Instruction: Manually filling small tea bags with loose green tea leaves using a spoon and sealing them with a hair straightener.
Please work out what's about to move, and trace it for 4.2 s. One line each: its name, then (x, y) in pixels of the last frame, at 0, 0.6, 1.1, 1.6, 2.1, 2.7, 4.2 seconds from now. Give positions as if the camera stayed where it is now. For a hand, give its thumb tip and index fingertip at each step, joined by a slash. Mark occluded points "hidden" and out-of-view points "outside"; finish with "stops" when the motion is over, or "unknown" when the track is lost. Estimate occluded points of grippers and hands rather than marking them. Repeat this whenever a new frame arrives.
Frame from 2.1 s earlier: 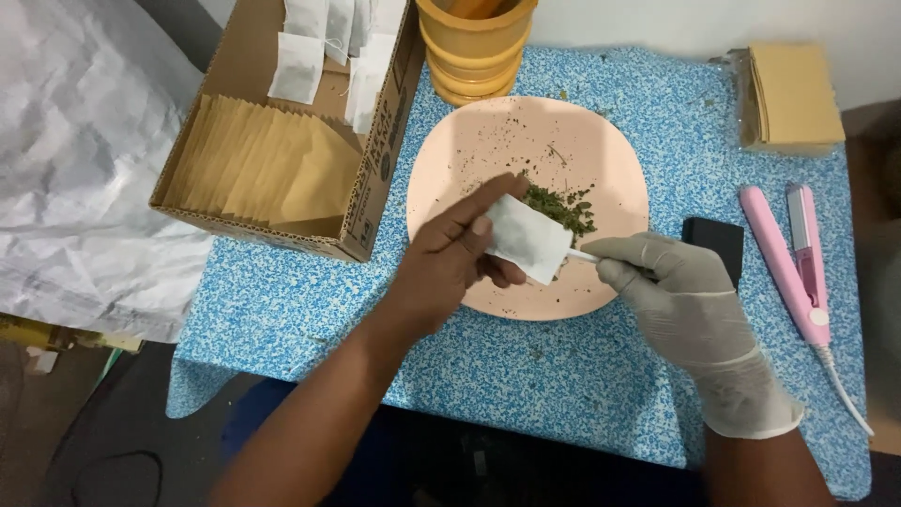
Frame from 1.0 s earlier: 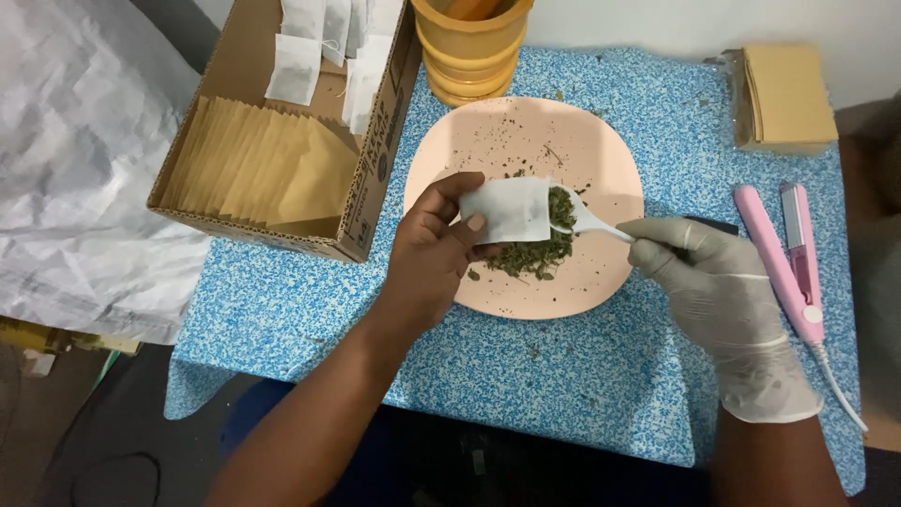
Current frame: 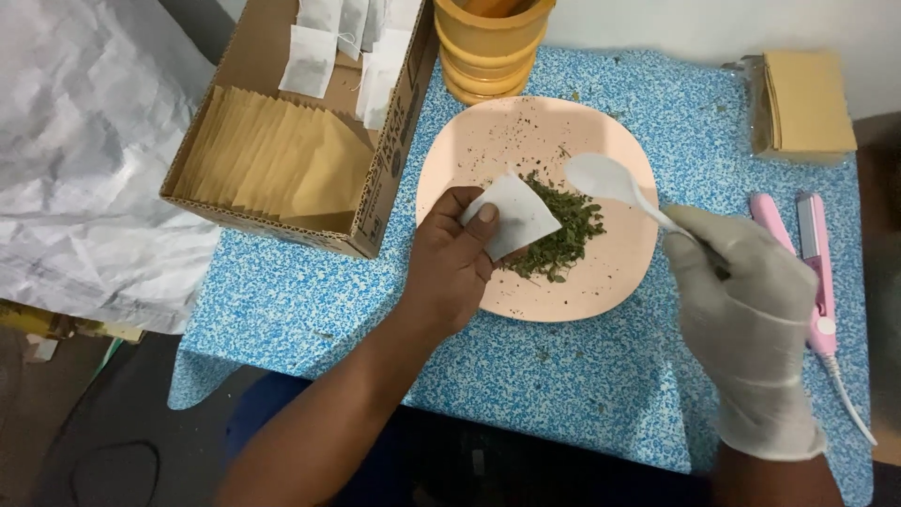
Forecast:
white tea bag: (512, 217) (508, 197) (534, 216) (544, 234) (555, 236) stops
white plastic spoon: (635, 199) (622, 205) (643, 214) (614, 246) (619, 251) (628, 248) (621, 253)
left hand: (488, 211)/(483, 196) (481, 204)/(493, 190) (498, 219)/(513, 208) (510, 219)/(533, 203) (527, 248)/(537, 199) (520, 246)/(543, 205) (518, 242)/(542, 204)
right hand: (675, 229)/(670, 208) (659, 239)/(666, 211) (691, 247)/(689, 222) (655, 262)/(655, 240) (661, 263)/(660, 245) (664, 258)/(667, 240) (647, 265)/(638, 249)

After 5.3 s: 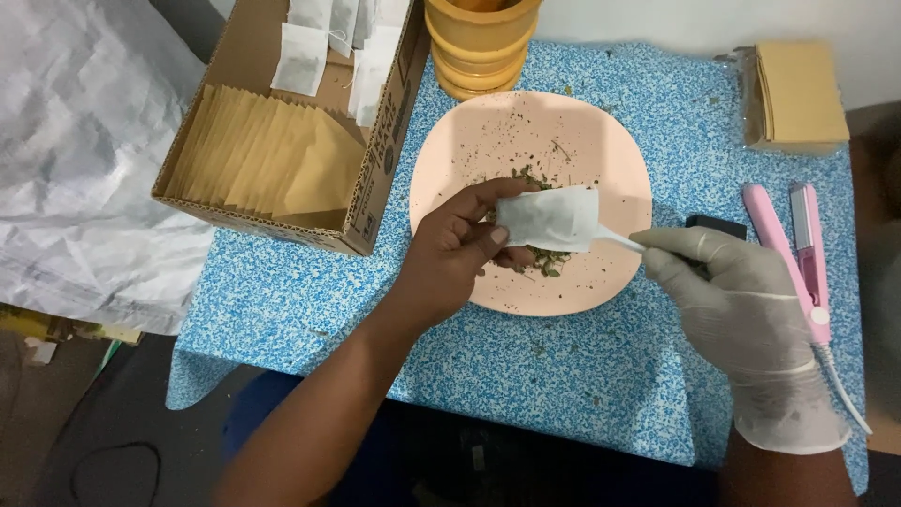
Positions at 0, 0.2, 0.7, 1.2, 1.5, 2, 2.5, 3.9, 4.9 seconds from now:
white tea bag: (548, 220) (548, 220) (546, 225) (547, 227) (535, 235) (527, 251) (500, 222) (565, 244) (516, 225)
white plastic spoon: (612, 235) (612, 237) (611, 239) (611, 242) (598, 248) (584, 259) (611, 215) (583, 207) (583, 207)
left hand: (506, 235)/(525, 191) (506, 234)/(524, 191) (505, 236)/(521, 192) (504, 236)/(520, 190) (527, 269)/(526, 174) (502, 264)/(530, 204) (528, 242)/(513, 177) (550, 272)/(547, 207) (525, 238)/(527, 213)
right hand: (643, 253)/(636, 236) (646, 255)/(637, 237) (653, 259)/(644, 243) (655, 258)/(646, 250) (644, 263)/(632, 249) (631, 275)/(616, 260) (658, 248)/(651, 226) (597, 257)/(593, 242) (703, 220)/(684, 202)

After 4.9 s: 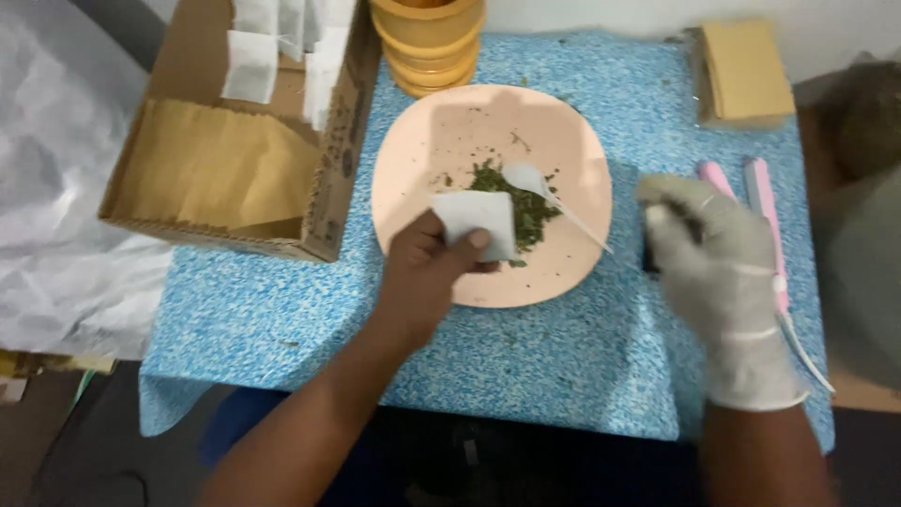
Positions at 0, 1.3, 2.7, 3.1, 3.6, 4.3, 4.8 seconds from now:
white tea bag: (476, 224) (454, 222) (484, 248) (490, 256) (515, 269) (530, 269) (528, 268)
left hand: (485, 236)/(486, 210) (475, 240)/(466, 214) (497, 262)/(497, 235) (506, 270)/(507, 242) (524, 287)/(521, 249) (490, 264)/(522, 246) (543, 297)/(563, 267)
right hand: (655, 204)/(636, 188) (722, 253)/(709, 222) (529, 368)/(537, 354) (556, 305)/(557, 289) (556, 297)/(557, 281) (556, 295)/(552, 285) (559, 306)/(546, 297)

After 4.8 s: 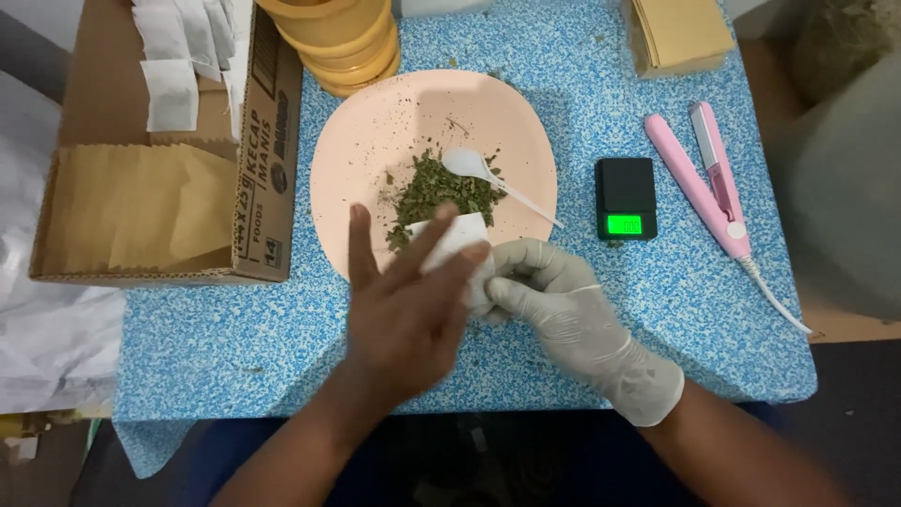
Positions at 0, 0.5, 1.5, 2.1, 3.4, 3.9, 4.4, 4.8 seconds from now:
white tea bag: (459, 253) (466, 258) (592, 164) (631, 169) stops
left hand: (471, 281)/(479, 248) (413, 272)/(391, 209) (414, 250)/(381, 183) (411, 249)/(384, 190) (415, 252)/(387, 189) (418, 251)/(393, 189) stops
right hand: (488, 288)/(478, 281) (505, 287)/(495, 266) (618, 186)/(634, 156) (662, 186)/(670, 161) (700, 157)/(687, 148) (700, 157)/(690, 145) (696, 159)/(681, 150) (689, 158)/(677, 150)

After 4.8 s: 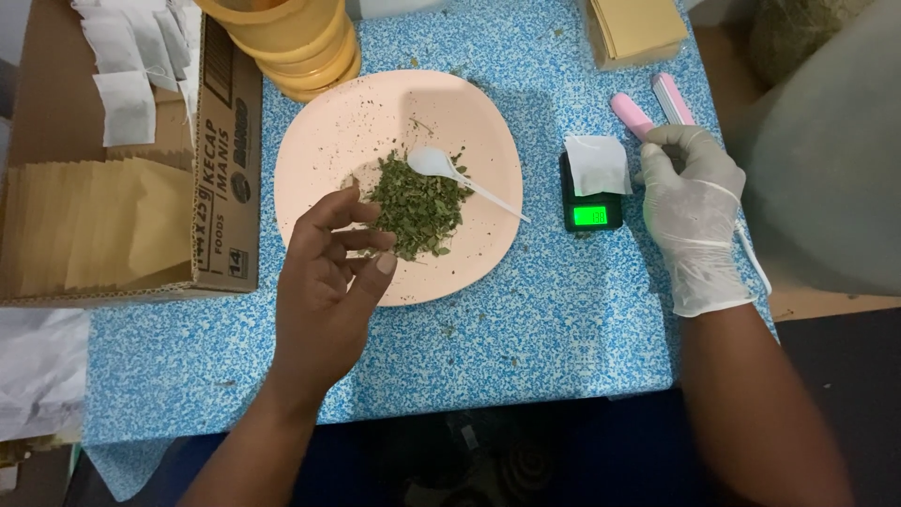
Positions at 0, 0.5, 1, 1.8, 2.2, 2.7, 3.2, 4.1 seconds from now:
white tea bag: (598, 165) (598, 165) (597, 165) (463, 211) (394, 226) (358, 217) (370, 222) (372, 236)
white plastic spoon: (462, 179) (462, 179) (462, 179) (462, 179) (462, 179) (460, 176) (462, 182) (462, 220)
left hand: (385, 256)/(357, 196) (387, 257)/(359, 198) (387, 257)/(361, 196) (432, 267)/(420, 209) (385, 241)/(387, 221) (336, 228)/(335, 231) (349, 230)/(347, 225) (367, 249)/(349, 179)
right hand: (653, 148)/(641, 140) (643, 151)/(636, 143) (621, 159)/(630, 145) (503, 228)/(508, 196) (478, 207)/(479, 172) (493, 193)/(494, 184) (509, 200)/(504, 181) (499, 229)/(497, 212)

